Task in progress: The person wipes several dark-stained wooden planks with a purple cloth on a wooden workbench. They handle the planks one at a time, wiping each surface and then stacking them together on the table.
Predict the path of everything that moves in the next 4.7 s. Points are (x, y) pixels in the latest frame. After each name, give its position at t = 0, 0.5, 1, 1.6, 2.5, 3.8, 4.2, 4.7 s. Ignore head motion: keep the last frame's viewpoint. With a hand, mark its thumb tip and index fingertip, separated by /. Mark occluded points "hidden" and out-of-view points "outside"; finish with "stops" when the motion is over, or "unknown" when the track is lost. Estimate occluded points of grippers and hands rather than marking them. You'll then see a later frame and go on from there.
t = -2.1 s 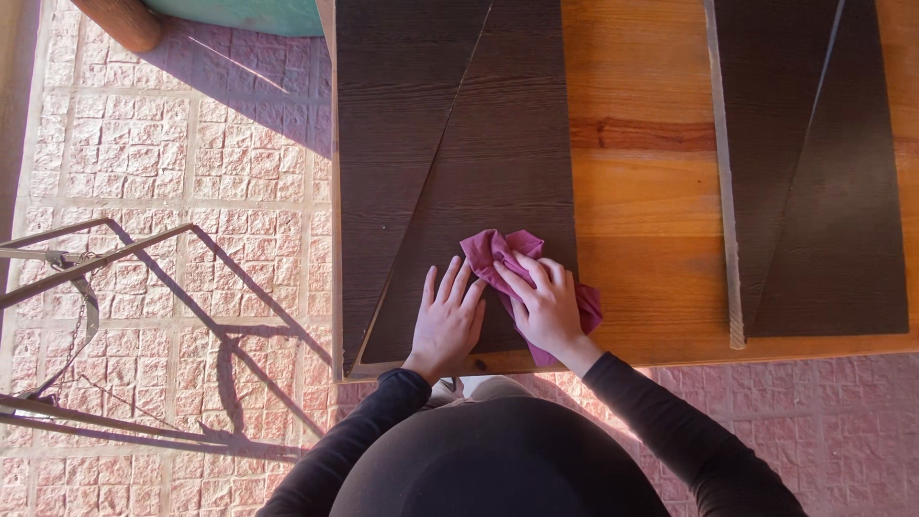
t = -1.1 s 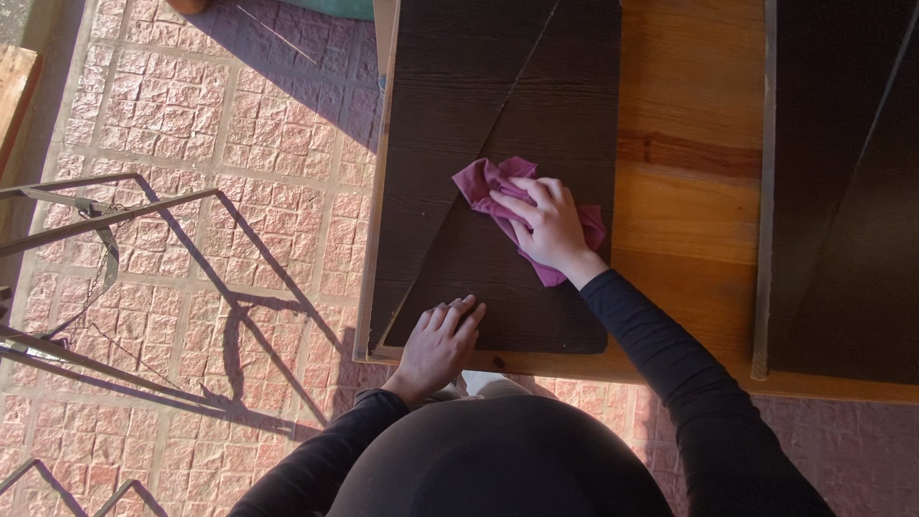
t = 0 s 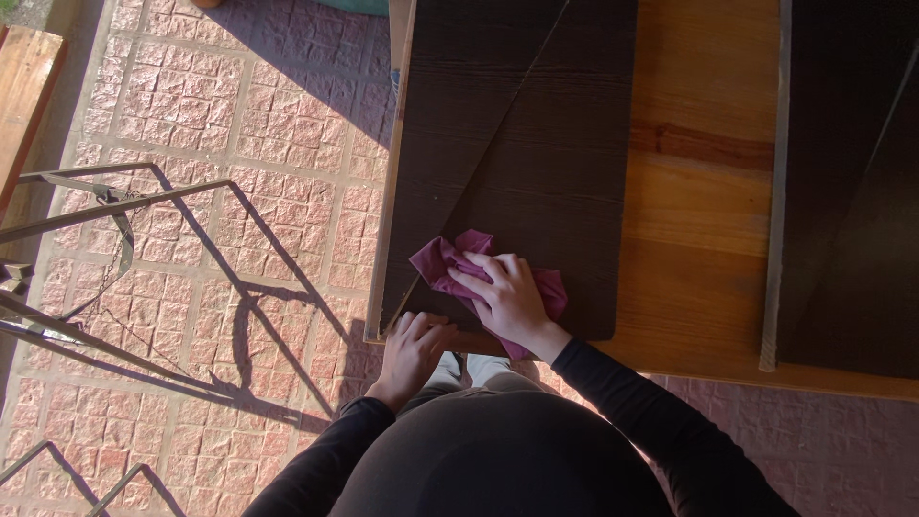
purple cloth: (485, 287) (471, 333) (764, 267) (804, 273) (816, 271) outside outside outside
left hand: (449, 334)/(452, 332) (506, 342)/(492, 335) (636, 300)/(630, 277) (784, 272)/(785, 239) (757, 266)/(769, 239) outside (901, 276)/(914, 247) (846, 277)/(858, 242)
right hand: (474, 293)/(451, 273) (464, 358)/(460, 355) (788, 253)/(797, 226) (826, 262)/(855, 233) (852, 263)/(873, 236) outside outside (864, 280)/(878, 247)

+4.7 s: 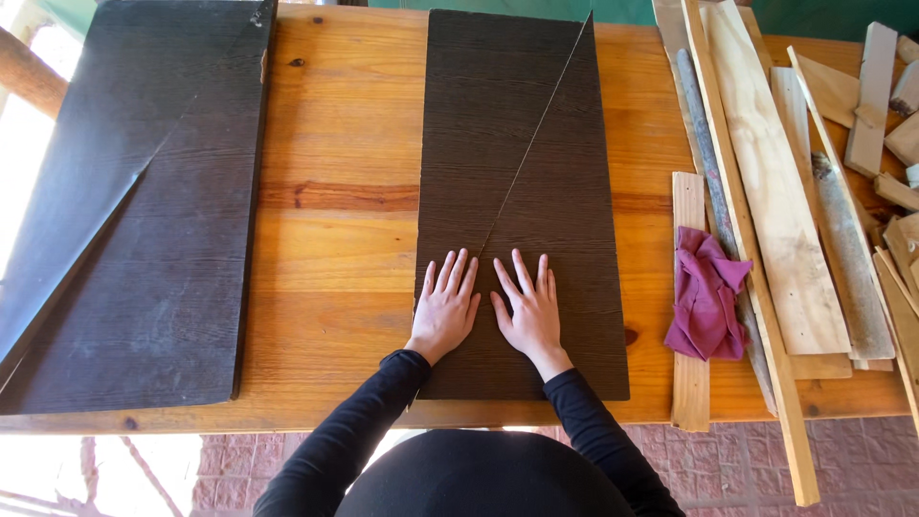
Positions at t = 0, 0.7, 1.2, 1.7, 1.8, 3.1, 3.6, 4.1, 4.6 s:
dark triangular plank with chipped tip: (165, 258) (165, 258) (165, 258) (165, 258) (165, 258) (217, 255) (310, 246) (335, 251) (333, 254)
left hand: (478, 295)/(477, 259) (401, 262)/(393, 233) (152, 217)/(124, 190) (186, 184)/(161, 154) (189, 181)/(161, 150) (211, 232)/(180, 173) (304, 222)/(275, 169) (339, 221)/(312, 168) (338, 219)/(304, 164)
right hand: (492, 295)/(493, 261) (447, 277)/(446, 242) (173, 333)/(185, 261) (135, 405)/(120, 313) (135, 420)/(117, 323) (241, 258)/(270, 211) (333, 248)/(354, 201) (353, 241)/(367, 212) (356, 242)/(372, 210)

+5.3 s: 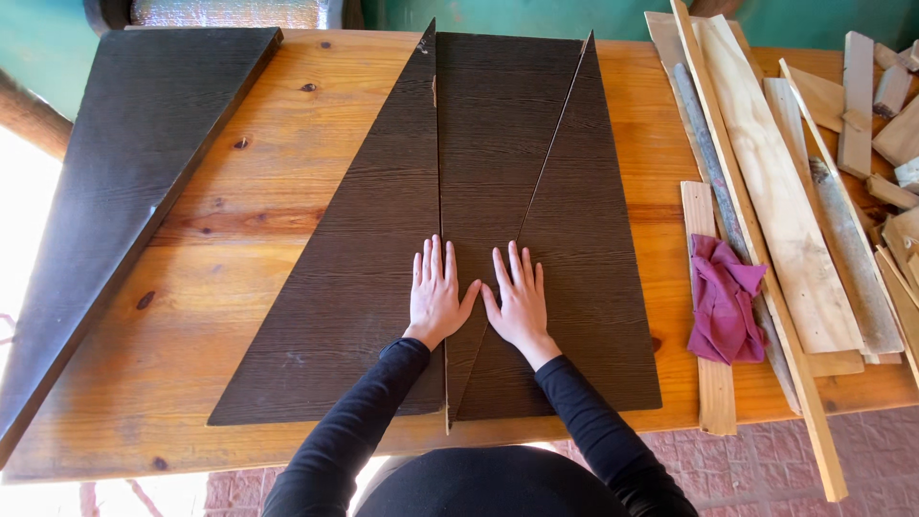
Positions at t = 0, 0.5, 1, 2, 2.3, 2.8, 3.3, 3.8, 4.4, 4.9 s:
purple cloth: (725, 300) (725, 300) (725, 300) (712, 295) (712, 296) (629, 293) (512, 327) (436, 259) (156, 196) (193, 96)
left hand: (481, 282)/(450, 244) (480, 286)/(453, 247) (490, 289)/(461, 251) (626, 313)/(626, 279) (618, 304)/(619, 277) (507, 293)/(501, 264) (393, 331)/(387, 302) (320, 287)/(316, 258) (105, 229)/(99, 199) (141, 154)/(138, 130)
right hand: (482, 288)/(493, 251) (483, 290)/(495, 252) (580, 268)/(604, 237) (710, 289)/(717, 269) (716, 289)/(722, 270) (635, 283)/(641, 259) (510, 316)/(513, 291) (432, 244)/(434, 222) (146, 185)/(127, 154) (176, 87)/(166, 60)

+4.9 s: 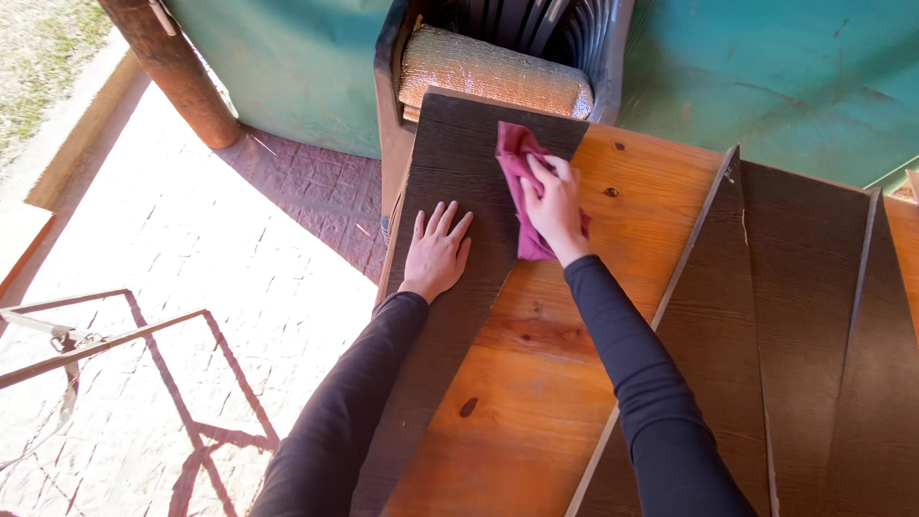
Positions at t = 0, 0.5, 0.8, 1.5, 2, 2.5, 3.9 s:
purple cloth: (534, 191) (548, 148) (556, 133) (503, 134) (452, 134) (438, 126) (514, 161)
left hand: (470, 240)/(472, 214) (474, 234)/(475, 205) (473, 230)/(473, 199) (485, 203)/(481, 173) (485, 203)/(474, 182) (486, 205)/(474, 189) (464, 319)/(464, 286)
right hand: (524, 180)/(528, 154) (542, 144)/(544, 125) (551, 125)/(553, 111) (495, 129)/(496, 113) (447, 138)/(434, 123) (425, 130)/(415, 117) (505, 156)/(495, 139)

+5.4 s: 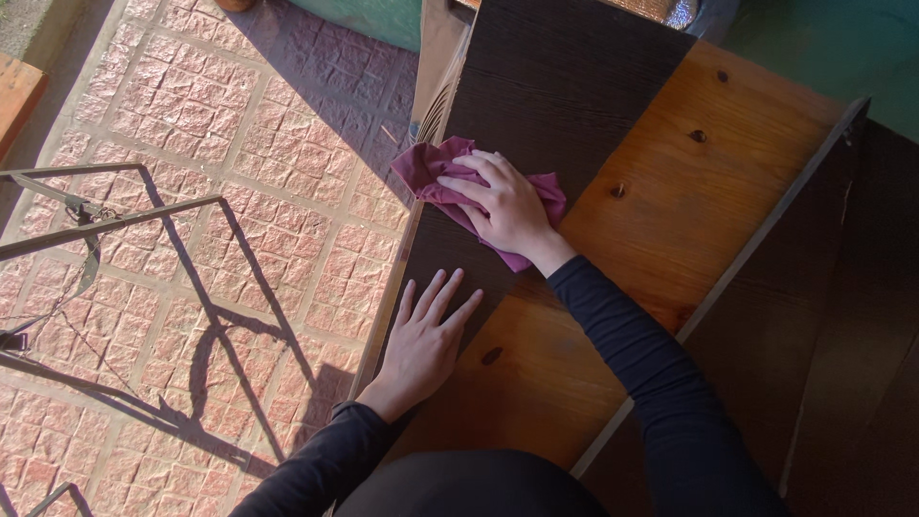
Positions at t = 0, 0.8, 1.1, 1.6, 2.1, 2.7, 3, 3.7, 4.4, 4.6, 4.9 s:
purple cloth: (474, 198) (444, 283) (478, 251) (427, 321) (443, 324) (365, 451) (384, 440) outside outside outside outside
left hand: (459, 328)/(481, 294) (441, 363)/(458, 331) (429, 400)/(444, 368) (423, 403)/(438, 374) (381, 461)/(391, 432) (373, 466)/(340, 432) (373, 479)/(334, 435) outside/(392, 501) outside (741, 509)/(753, 478) (746, 512)/(759, 474)
right hand: (457, 199)/(441, 180) (438, 261)/(417, 240) (467, 215)/(451, 193) (429, 273)/(412, 252) (446, 256)/(432, 235) (386, 390)/(359, 377) (401, 372)/(376, 354) outside/(399, 514) outside (812, 510)/(836, 495) (791, 504)/(815, 484)

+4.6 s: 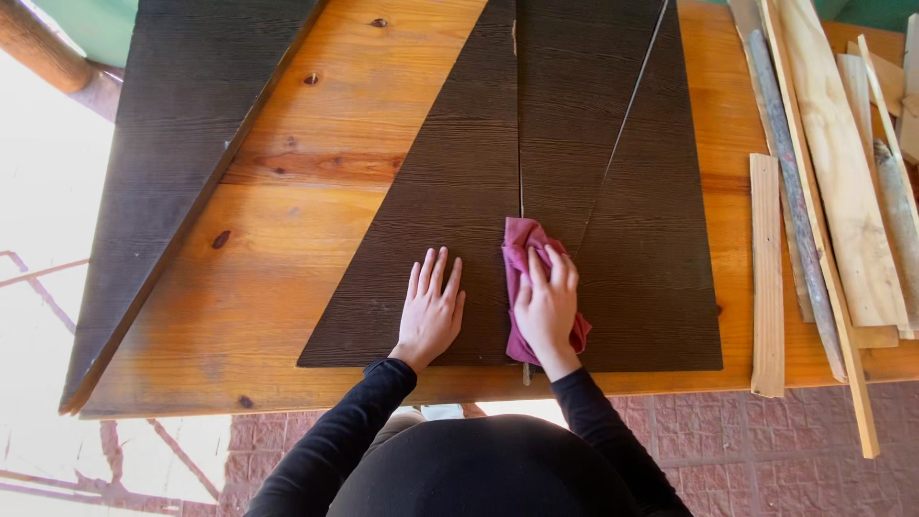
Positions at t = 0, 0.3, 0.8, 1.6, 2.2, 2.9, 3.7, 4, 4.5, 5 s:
purple cloth: (534, 287) (530, 289) (594, 273) (770, 267) (785, 265) (757, 269) stops
dark triangular plank: (187, 93) (187, 93) (187, 93) (187, 93) (187, 93) (187, 93) (210, 79) (203, 73) (230, 72) (325, 75)
left hand: (464, 291)/(462, 260) (475, 294)/(468, 256) (494, 297)/(478, 254) (672, 321)/(662, 281) (664, 316)/(650, 279) (339, 256)/(311, 219) (151, 108)/(98, 83) (161, 110)/(126, 86) (210, 124)/(159, 87) (301, 125)/(264, 78)
right hand: (525, 272)/(531, 249) (518, 279)/(525, 252) (597, 262)/(607, 240) (768, 254)/(783, 235) (766, 248)/(802, 226) (408, 217)/(421, 178) (247, 136)/(286, 126) (218, 128)/(267, 114) (236, 91)/(293, 95) (320, 117)/(375, 105)

